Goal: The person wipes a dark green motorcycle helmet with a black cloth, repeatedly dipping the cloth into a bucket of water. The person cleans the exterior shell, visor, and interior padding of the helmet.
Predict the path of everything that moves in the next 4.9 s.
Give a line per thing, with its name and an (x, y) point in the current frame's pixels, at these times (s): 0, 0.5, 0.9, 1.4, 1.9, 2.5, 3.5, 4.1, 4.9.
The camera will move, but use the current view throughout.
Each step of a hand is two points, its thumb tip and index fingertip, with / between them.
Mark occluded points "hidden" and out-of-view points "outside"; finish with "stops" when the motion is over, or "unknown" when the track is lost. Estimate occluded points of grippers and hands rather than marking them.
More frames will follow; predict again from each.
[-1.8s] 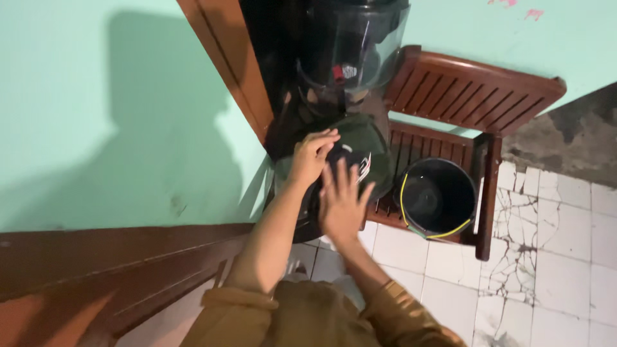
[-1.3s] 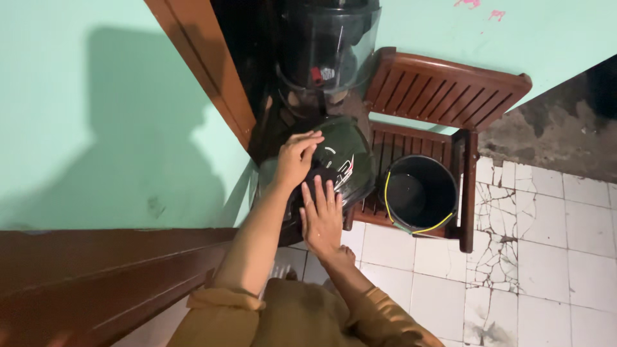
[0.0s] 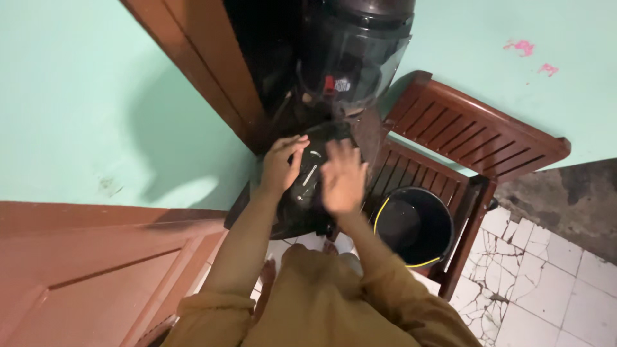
dark green motorcycle helmet: (304, 181) (303, 186) (304, 182) (307, 175) (327, 178) (322, 171) (314, 174) (310, 169) (305, 181)
black cloth: (337, 169) (341, 170) (342, 169) (352, 212) (370, 216) (321, 163) (359, 181) (353, 165) (340, 160)
left hand: (300, 148)/(307, 142) (298, 160)/(302, 155) (295, 153)/(300, 150) (278, 150)/(273, 129) (282, 152)/(282, 149) (301, 150)/(292, 133) (284, 156)/(286, 134) (285, 136)/(288, 120) (285, 165)/(305, 168)
right hand: (326, 168)/(333, 147) (334, 174)/(333, 157) (336, 170)/(332, 155) (346, 177)/(330, 176) (383, 184)/(385, 177) (306, 142)/(302, 125) (366, 157)/(366, 143) (350, 159)/(351, 140) (328, 159)/(326, 141)

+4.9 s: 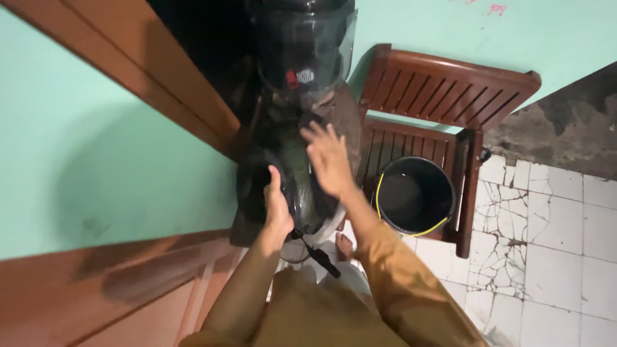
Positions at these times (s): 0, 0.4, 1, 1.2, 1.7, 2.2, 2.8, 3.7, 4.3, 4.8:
dark green motorcycle helmet: (294, 178) (304, 186) (298, 182) (302, 184) (293, 183) (294, 169) (300, 177) (296, 180) (300, 179) (311, 168)
black cloth: (321, 149) (324, 177) (337, 167) (304, 202) (338, 179) (323, 167) (320, 175) (310, 197) (351, 182) (352, 165)
left hand: (270, 167)/(291, 165) (271, 162)/(296, 168) (265, 160)/(270, 174) (263, 159)/(266, 161) (254, 155)/(256, 165) (264, 138)/(262, 145) (253, 156)/(265, 162) (235, 178)/(252, 184) (255, 202)/(273, 193) (258, 189)/(280, 174)
right hand: (309, 151)/(303, 134) (313, 183)/(309, 162) (332, 153)/(331, 139) (289, 188)/(284, 164) (340, 171)/(339, 153) (316, 151)/(317, 131) (311, 181)/(308, 159) (299, 183)/(294, 161) (347, 166)/(345, 147) (346, 151)/(345, 130)

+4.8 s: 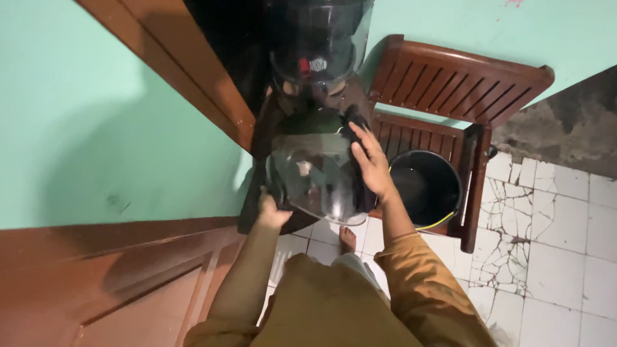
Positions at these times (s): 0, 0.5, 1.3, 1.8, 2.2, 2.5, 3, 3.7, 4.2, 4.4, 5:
dark green motorcycle helmet: (316, 166) (301, 173) (288, 168) (292, 158) (290, 170) (296, 167) (299, 166) (314, 168) (311, 168) (316, 166) (308, 173)
black cloth: (359, 159) (339, 192) (307, 172) (343, 172) (331, 174) (313, 169) (313, 169) (368, 174) (367, 190) (365, 193) (371, 179)
left hand: (264, 186)/(286, 172) (268, 195)/(275, 182) (286, 193)/(261, 168) (256, 177)/(242, 159) (247, 195)/(239, 181) (251, 192)/(241, 176) (259, 199)/(244, 171) (276, 185)/(265, 150) (288, 177)/(271, 152) (298, 156)/(276, 141) (288, 133)/(277, 114)
right hand: (353, 145)/(351, 124) (320, 176)/(320, 151) (291, 169)/(286, 147) (345, 152)/(346, 140) (327, 152)/(331, 134) (297, 169)/(299, 142) (293, 175)/(291, 153) (370, 151)/(365, 144) (338, 194)/(374, 179) (334, 201)/(371, 180) (344, 193)/(382, 161)

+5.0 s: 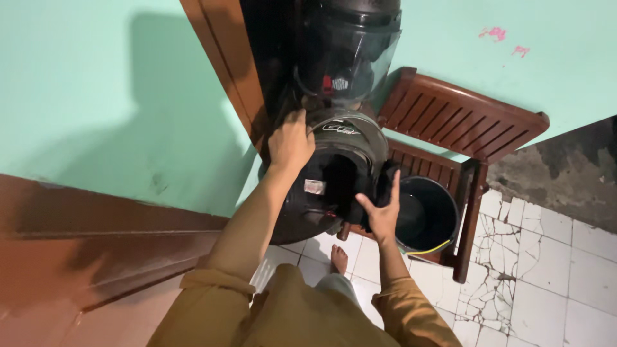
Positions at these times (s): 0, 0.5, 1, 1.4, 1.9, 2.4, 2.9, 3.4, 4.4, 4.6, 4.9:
dark green motorcycle helmet: (330, 169) (338, 165) (345, 168) (303, 166) (306, 157) (249, 150) stops
black cloth: (386, 183) (410, 198) (378, 192) (354, 171) (377, 152) (401, 206) (415, 221) (392, 209) (399, 208) (397, 207) (411, 214)
left hand: (312, 129)/(304, 110) (353, 152)/(325, 112) (329, 181)/(331, 144) (289, 192)/(257, 177) (289, 179)/(252, 174) (364, 219)/(342, 181) (397, 234)/(394, 227) (396, 211)/(386, 205) (401, 198)/(399, 210) (394, 194)/(397, 205) (407, 196)/(412, 208)
right hand: (357, 194)/(397, 168) (399, 198)/(425, 184) (360, 196)/(380, 176) (345, 188)/(354, 154) (358, 154)/(381, 141) (408, 195)/(415, 196) (415, 219)/(436, 208) (392, 212)/(399, 203) (403, 208)/(408, 206) (403, 209)/(409, 205) (423, 202)/(426, 197)

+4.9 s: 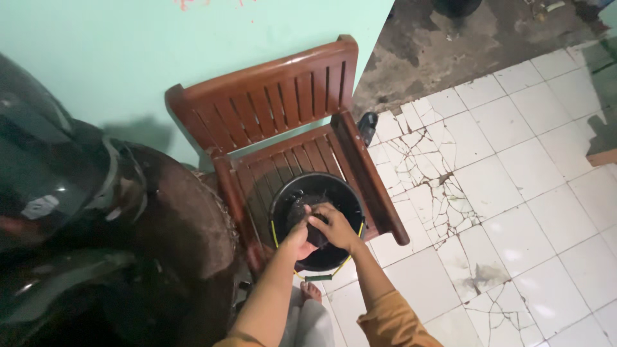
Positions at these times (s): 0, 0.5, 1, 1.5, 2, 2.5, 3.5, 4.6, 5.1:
dark green motorcycle helmet: (87, 304) (87, 304) (87, 304) (87, 304) (87, 304) (87, 304) (87, 304) (176, 268) (172, 259)
black cloth: (316, 229) (322, 230) (331, 216) (322, 221) (324, 215) (282, 220) outside (112, 293) (80, 318)
left hand: (306, 208)/(322, 214) (315, 233)/(323, 232) (335, 224)/(329, 215) (325, 223)/(324, 224) (335, 222)/(329, 211) (254, 209)/(249, 203) outside (152, 339)/(81, 346) (140, 345)/(76, 344)
right hand: (310, 219)/(311, 209) (313, 227)/(316, 217) (335, 177)/(331, 202) (324, 187)/(320, 204) (327, 185)/(323, 203) (310, 220)/(305, 207) (160, 340)/(165, 318) (92, 278)/(90, 261) (52, 328)/(40, 304)

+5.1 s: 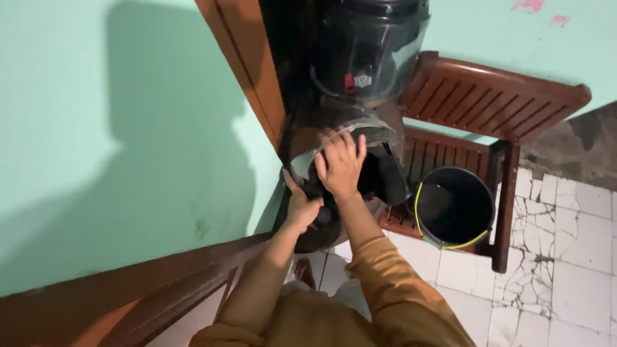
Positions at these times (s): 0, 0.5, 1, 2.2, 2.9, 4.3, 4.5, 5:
dark green motorcycle helmet: (347, 164) (345, 171) (345, 164) (355, 170) (369, 183) (359, 193) (363, 196) (332, 185)
black cloth: (337, 159) (350, 167) (370, 136) (358, 148) (386, 201) (397, 206) (365, 209) (365, 198)
left hand: (319, 202)/(280, 174) (320, 206)/(279, 181) (321, 202)/(281, 175) (325, 209)/(277, 180) (358, 221)/(308, 179) (344, 242)/(300, 201) (345, 234)/(304, 195) (327, 244)/(302, 204)
right hand: (318, 154)/(324, 136) (332, 156)/(337, 143) (371, 148)/(376, 134) (357, 180)/(347, 160) (393, 188)/(364, 184) (406, 192)/(399, 180) (350, 202)/(352, 196) (359, 196)/(363, 166)

